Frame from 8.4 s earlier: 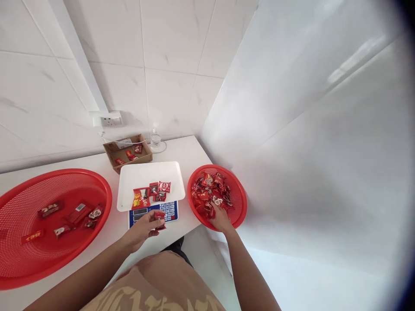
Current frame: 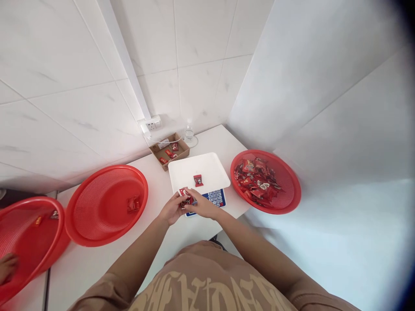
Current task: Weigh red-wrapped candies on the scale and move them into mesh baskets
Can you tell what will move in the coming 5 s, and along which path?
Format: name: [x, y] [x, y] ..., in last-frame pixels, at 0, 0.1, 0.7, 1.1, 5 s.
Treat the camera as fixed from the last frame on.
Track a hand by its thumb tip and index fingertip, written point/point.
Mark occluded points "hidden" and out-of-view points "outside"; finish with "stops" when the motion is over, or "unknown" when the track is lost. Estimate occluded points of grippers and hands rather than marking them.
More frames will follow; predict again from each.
bunch of red-wrapped candies: [185, 198] [179, 200] [103, 216] [105, 213] [105, 213]
small dark red candy: [198, 180] [198, 180] [198, 182] [182, 197] [123, 193]
left hand: [188, 196]/[188, 189] [179, 196]/[179, 189] [135, 195]/[137, 193] [176, 193]/[177, 189] unknown
right hand: [184, 208]/[183, 189] [184, 206]/[181, 189] [201, 187]/[196, 184] [183, 201]/[177, 192] outside

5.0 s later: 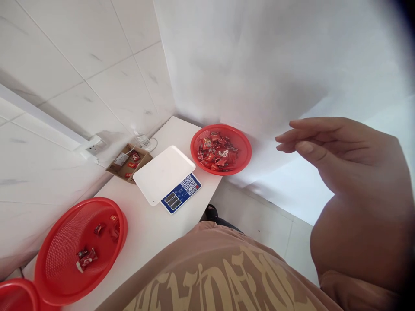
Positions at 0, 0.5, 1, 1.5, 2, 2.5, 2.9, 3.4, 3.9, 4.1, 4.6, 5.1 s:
large red candy packet: hidden hidden hidden hidden [174, 182] [158, 211] [163, 215] [170, 211] [176, 204] [183, 200] [189, 197] [184, 196]
bunch of red and white wrapped candies: hidden hidden hidden [226, 153] [187, 178] [178, 176] [172, 173] stops
right hand: [295, 145]/[291, 125] [268, 142]/[262, 129] [211, 168]/[212, 159] [225, 155]/[225, 150] [184, 185]/[181, 179] [175, 181]/[176, 170] [175, 174]/[176, 167] [193, 161]/[196, 149] [223, 159]/[224, 150] [218, 160]/[215, 155] [223, 150]/[226, 141] [228, 146]/[228, 146]

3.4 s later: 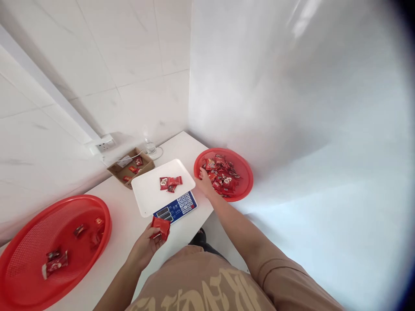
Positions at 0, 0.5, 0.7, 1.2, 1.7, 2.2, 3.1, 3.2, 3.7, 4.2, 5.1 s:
large red candy packet: [161, 226] [170, 220] [177, 216] [184, 215] [180, 213] [158, 235] [152, 229] [152, 230] [152, 234] stops
bunch of dark red candies: hidden hidden hidden hidden hidden hidden hidden [214, 183] [174, 188] [183, 187] [181, 188]
left hand: [161, 228]/[161, 220] [170, 223]/[169, 215] [178, 217]/[175, 210] [186, 215]/[180, 210] [181, 214]/[177, 208] [159, 237]/[158, 227] [151, 228]/[153, 222] [151, 225]/[154, 222] [150, 229]/[154, 227] stops
right hand: [195, 178]/[200, 167] [224, 182]/[227, 174] [218, 182]/[216, 177] [225, 174]/[229, 165] [231, 171]/[231, 171] [209, 190]/[208, 185] [216, 180]/[217, 179] [212, 178]/[215, 177] [166, 191]/[168, 182] [178, 188]/[181, 183] [180, 184]/[182, 183]

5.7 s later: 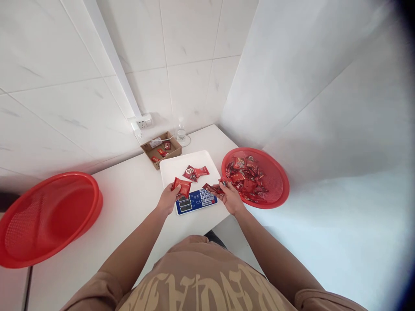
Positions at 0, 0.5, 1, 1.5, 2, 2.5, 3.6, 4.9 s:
large red candy packet: [182, 187] [183, 187] [183, 187] [183, 187] [183, 185] [191, 181] stops
bunch of dark red candies: [215, 188] [207, 214] [197, 225] [190, 225] [175, 219] [174, 218] [184, 227] [209, 198]
left hand: [182, 183]/[181, 182] [194, 222]/[192, 208] [193, 225]/[192, 222] [192, 225]/[192, 221] [177, 212]/[178, 214] [177, 212]/[178, 215] [189, 219]/[187, 225] [180, 204]/[174, 188]
right hand: [220, 182]/[220, 182] [211, 207]/[208, 205] [201, 224]/[199, 217] [189, 228]/[185, 218] [188, 200]/[182, 192] [193, 201]/[190, 195] [190, 227]/[191, 226] [208, 200]/[207, 192]

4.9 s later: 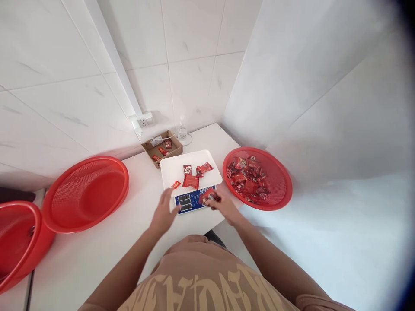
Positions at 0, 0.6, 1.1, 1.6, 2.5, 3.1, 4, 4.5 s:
red mesh basket: [86, 194] [90, 195] [100, 202] stops
large red candy packet: [191, 181] [191, 181] [191, 181] [191, 181] [156, 190] [132, 196] stops
bunch of red and white wrapped candies: [198, 169] [198, 169] [198, 169] [198, 169] [197, 169] [192, 168] [173, 183] hidden
small orange-red candy: [176, 184] [176, 184] [177, 183] [153, 181] [126, 197] stops
bunch of dark red candies: [209, 198] [245, 186] hidden hidden hidden hidden hidden hidden
left hand: [180, 204]/[174, 188] [131, 199]/[125, 201] [176, 189]/[178, 182] [152, 186]/[157, 179] unknown
right hand: [207, 201]/[207, 192] [238, 184]/[242, 182] [236, 184]/[239, 182] [241, 180]/[252, 172] [188, 182]/[188, 172] [188, 174]/[188, 170] [169, 197]/[170, 178] [237, 175]/[242, 169]

